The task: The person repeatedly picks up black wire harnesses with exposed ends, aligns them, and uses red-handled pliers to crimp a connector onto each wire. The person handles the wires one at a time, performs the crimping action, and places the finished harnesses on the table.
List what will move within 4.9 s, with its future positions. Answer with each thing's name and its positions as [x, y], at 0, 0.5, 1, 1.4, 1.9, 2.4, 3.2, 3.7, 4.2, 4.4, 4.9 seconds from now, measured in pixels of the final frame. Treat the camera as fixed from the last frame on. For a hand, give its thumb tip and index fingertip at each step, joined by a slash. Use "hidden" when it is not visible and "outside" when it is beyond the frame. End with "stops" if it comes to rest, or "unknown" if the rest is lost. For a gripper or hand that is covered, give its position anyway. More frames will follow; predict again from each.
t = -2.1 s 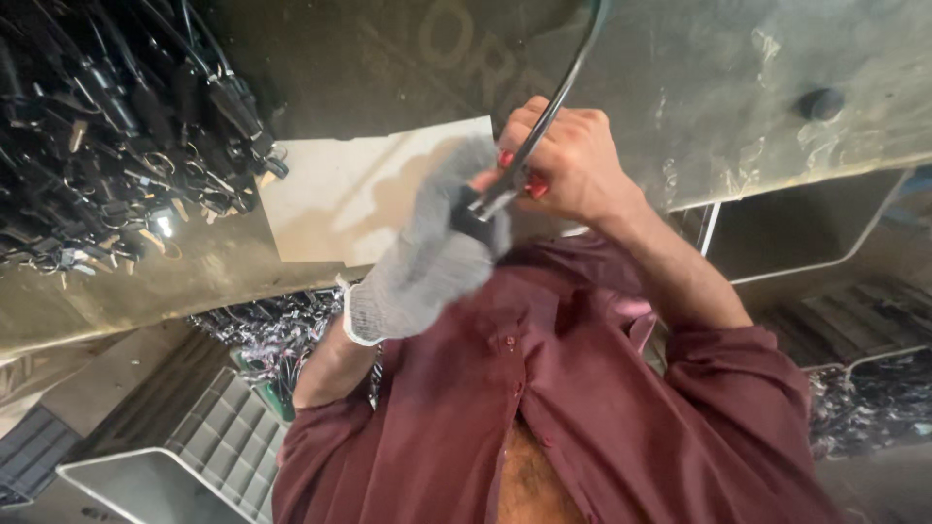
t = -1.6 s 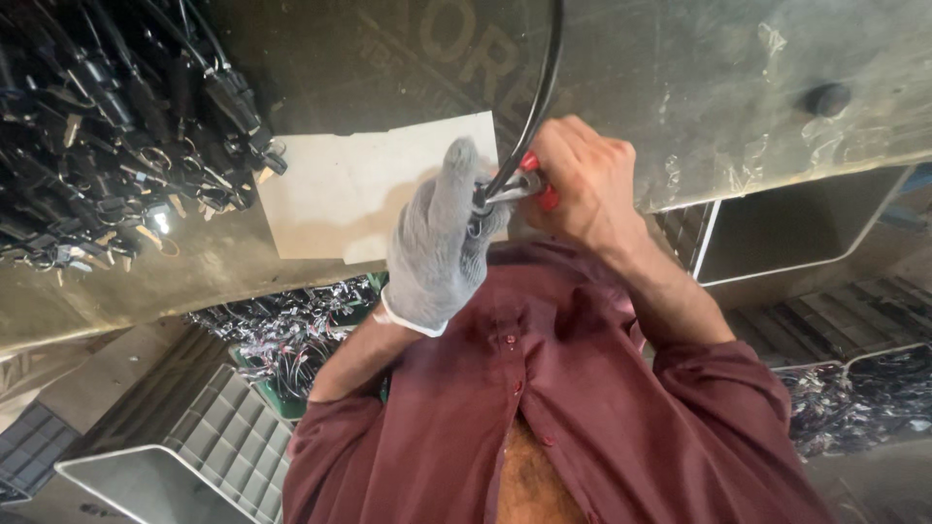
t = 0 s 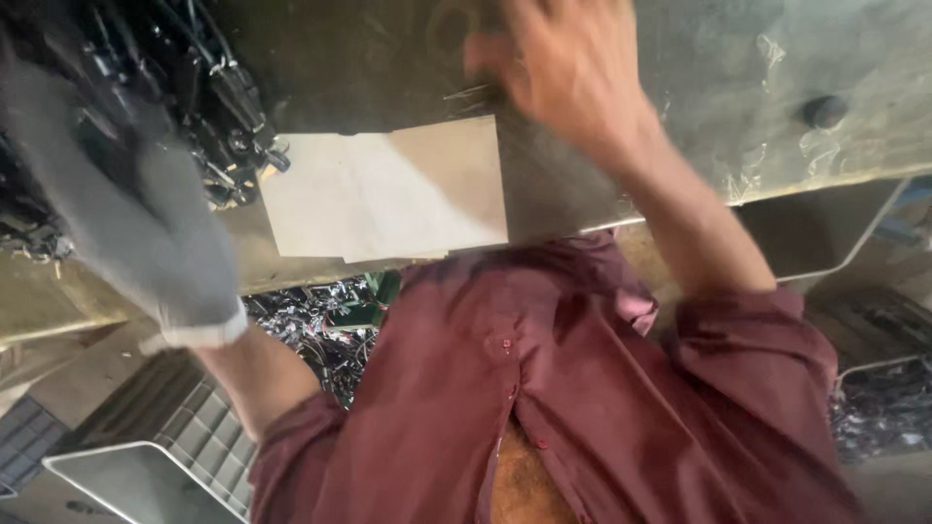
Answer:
black wire harness with key switch: hidden [484, 105] [474, 99] [444, 221] [484, 229] [590, 245] [427, 195] [424, 178] [447, 148] [446, 155] [455, 123]
left hand: [164, 144]/[35, 77] [482, 135]/[463, 80] [520, 233]/[507, 198] [364, 159]/[416, 148] [492, 220]/[517, 186] [549, 260]/[548, 236] [469, 199]/[432, 168] [498, 200]/[446, 135] [497, 200]/[456, 129] [511, 214]/[516, 135] [493, 175]/[500, 164]

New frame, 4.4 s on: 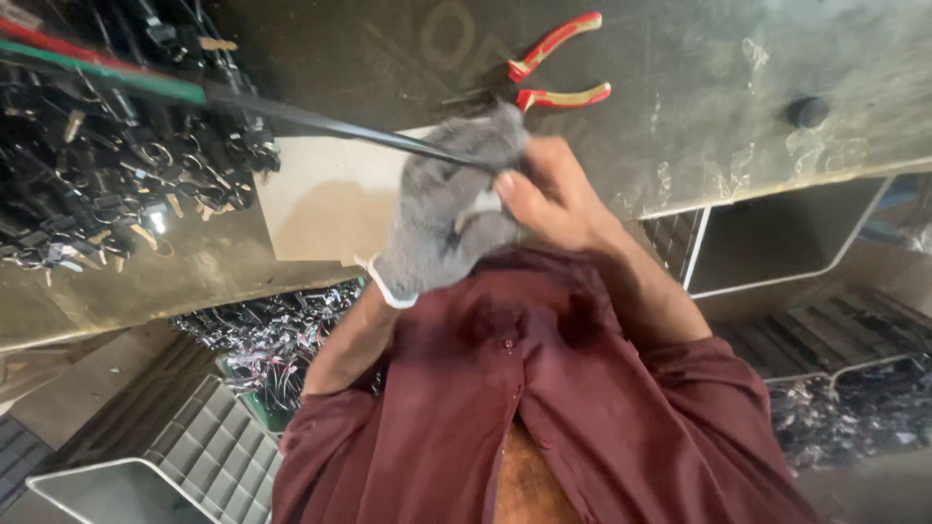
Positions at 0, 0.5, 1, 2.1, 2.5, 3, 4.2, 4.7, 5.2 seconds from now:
red-handled pliers: [536, 82] [536, 82] [522, 84] [519, 171] [529, 185] [524, 185] [537, 94] stops
black wire harness with key switch: [444, 154] [452, 125] [416, 94] [485, 147] [498, 149] [513, 157] hidden hidden hidden
left hand: [509, 211]/[512, 134] [490, 174]/[497, 164] [429, 137]/[439, 110] [491, 211]/[456, 123] [483, 201]/[444, 141] [493, 226]/[470, 147] [309, 119]/[143, 75] [416, 153]/[386, 98] [421, 146]/[388, 89]
right hand: [505, 189]/[476, 162] [509, 187]/[468, 163] [503, 148]/[530, 62] [514, 177]/[510, 145] [514, 181]/[534, 163] [487, 182]/[518, 170] unknown

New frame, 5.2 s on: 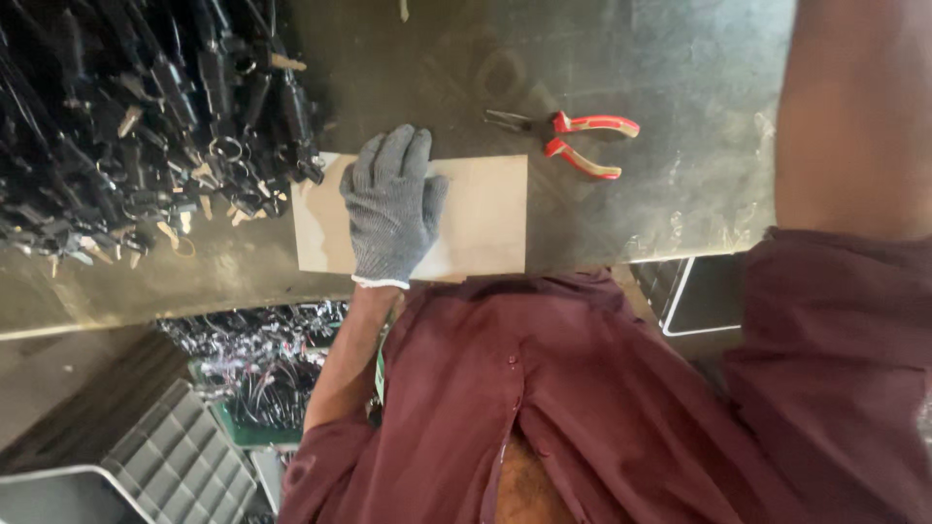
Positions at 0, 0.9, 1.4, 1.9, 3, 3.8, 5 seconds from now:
bunch of black wire harnesses: hidden hidden hidden [463, 89] [567, 93] stops
black wire harness with key switch: hidden hidden hidden hidden [407, 44] [489, 308] [520, 192]
left hand: [448, 174]/[428, 120] [447, 170]/[427, 118] [447, 167]/[427, 120] [440, 173]/[361, 155] outside [480, 178]/[505, 159] [499, 193]/[529, 175]

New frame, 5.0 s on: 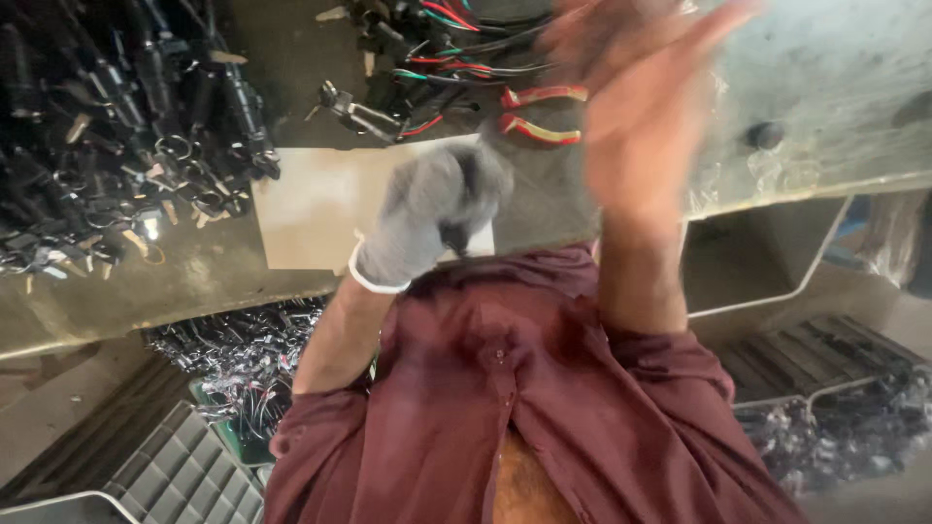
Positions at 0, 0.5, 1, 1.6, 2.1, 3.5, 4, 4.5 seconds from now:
red-handled pliers: [523, 112] [523, 112] [523, 112] [523, 112] [523, 112] [510, 120] [528, 194] [516, 199]
black wire harness with key switch: [473, 167] [431, 212] [430, 197] [431, 185] [472, 132] [449, 127] [498, 163] [510, 188]
left hand: [451, 169]/[482, 151] [473, 218]/[459, 198] [483, 209]/[465, 175] [477, 201]/[456, 172] [475, 185]/[454, 127] [440, 166]/[453, 159] [457, 190]/[474, 144] [472, 250]/[474, 169]
right hand: [650, 54]/[639, 12] [491, 214]/[495, 147] [508, 202]/[491, 164] [477, 207]/[478, 163] [495, 182]/[488, 144] [494, 151]/[532, 104] [514, 205]/[501, 187] [481, 205]/[507, 183]

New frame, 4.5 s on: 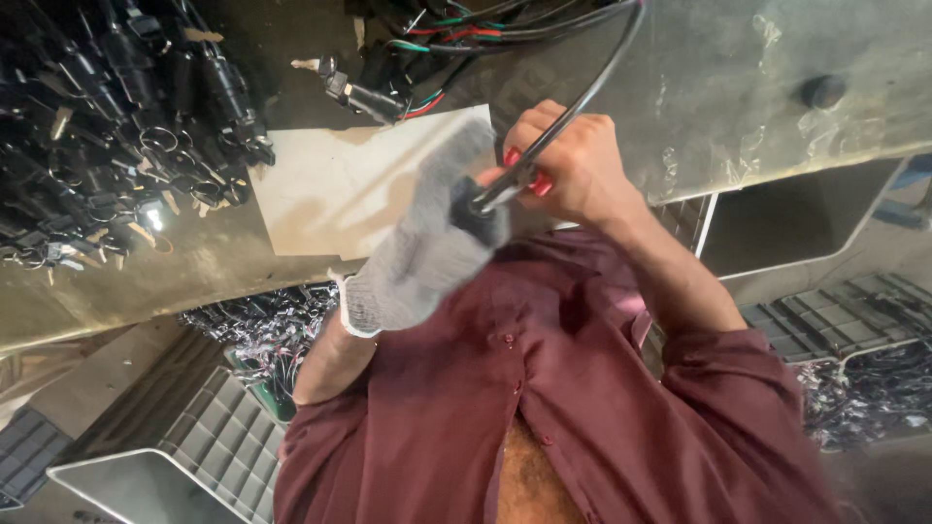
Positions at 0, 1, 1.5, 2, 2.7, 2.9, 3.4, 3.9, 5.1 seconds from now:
red-handled pliers: [527, 175] [524, 191] [538, 191] [527, 121] [558, 114] stops
black wire harness with key switch: [518, 166] [507, 137] [531, 181] [209, 192] hidden hidden hidden hidden hidden
black wire harness with key switch: hidden hidden hidden hidden [559, 153] [533, 137] [448, 233] [523, 219] [440, 200]
left hand: [477, 238]/[478, 145] [479, 196]/[449, 127] [511, 248]/[507, 161] [256, 214]/[173, 150] [503, 201]/[510, 136] [499, 212]/[521, 196] [426, 171]/[462, 122] [477, 204]/[477, 194] [489, 206]/[450, 156]
right hand: [491, 177]/[519, 154] [502, 206]/[522, 171] [504, 196]/[513, 167] [494, 146]/[526, 75] [546, 135]/[546, 130] [566, 122]/[555, 106] [474, 257]/[471, 241] [581, 269]/[562, 230] [510, 206]/[504, 153]

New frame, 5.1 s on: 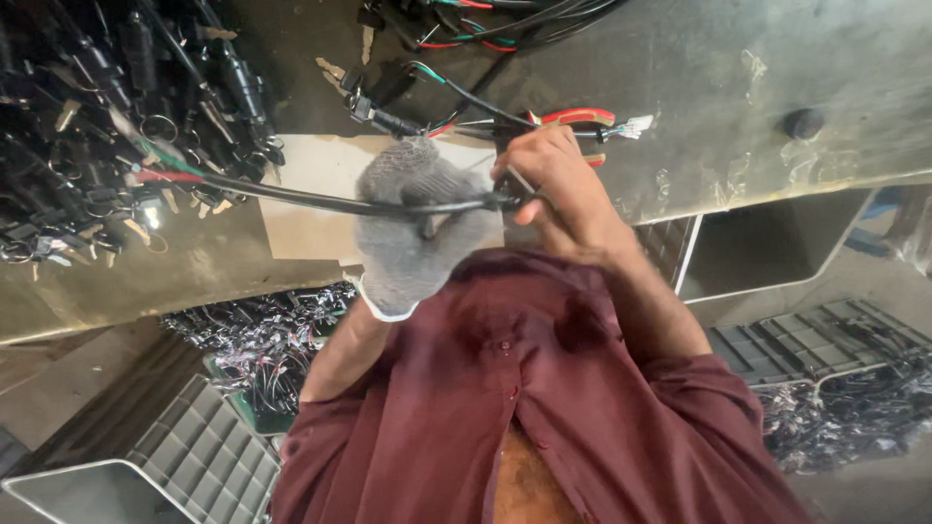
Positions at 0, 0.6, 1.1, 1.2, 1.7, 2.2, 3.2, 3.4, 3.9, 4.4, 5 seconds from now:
red-handled pliers: [556, 125] [556, 125] [556, 125] [556, 125] [556, 125] [538, 135] [534, 192] [534, 186] [537, 195] [533, 209] [530, 197]
black wire harness with key switch: [444, 208] [478, 133] [447, 241] [428, 245] [406, 119] [447, 147] [520, 174] [524, 178] [513, 172] [517, 166] [523, 169]
left hand: [491, 215]/[457, 167] [511, 193]/[477, 114] [493, 270]/[500, 230] [491, 264]/[496, 241] [424, 182]/[425, 128] [441, 200]/[456, 170] [466, 201]/[473, 142] [488, 238]/[482, 157] [496, 224]/[456, 158] [481, 223]/[468, 156] [503, 233]/[483, 145]
right hand: [511, 216]/[506, 166] [516, 190]/[502, 189] [495, 261]/[472, 255] [494, 262]/[468, 257] [462, 211]/[488, 147] [536, 119]/[563, 73] [508, 187]/[526, 166] [495, 182]/[521, 166] [510, 193]/[538, 180] [505, 224]/[534, 193] [495, 188]/[520, 177]

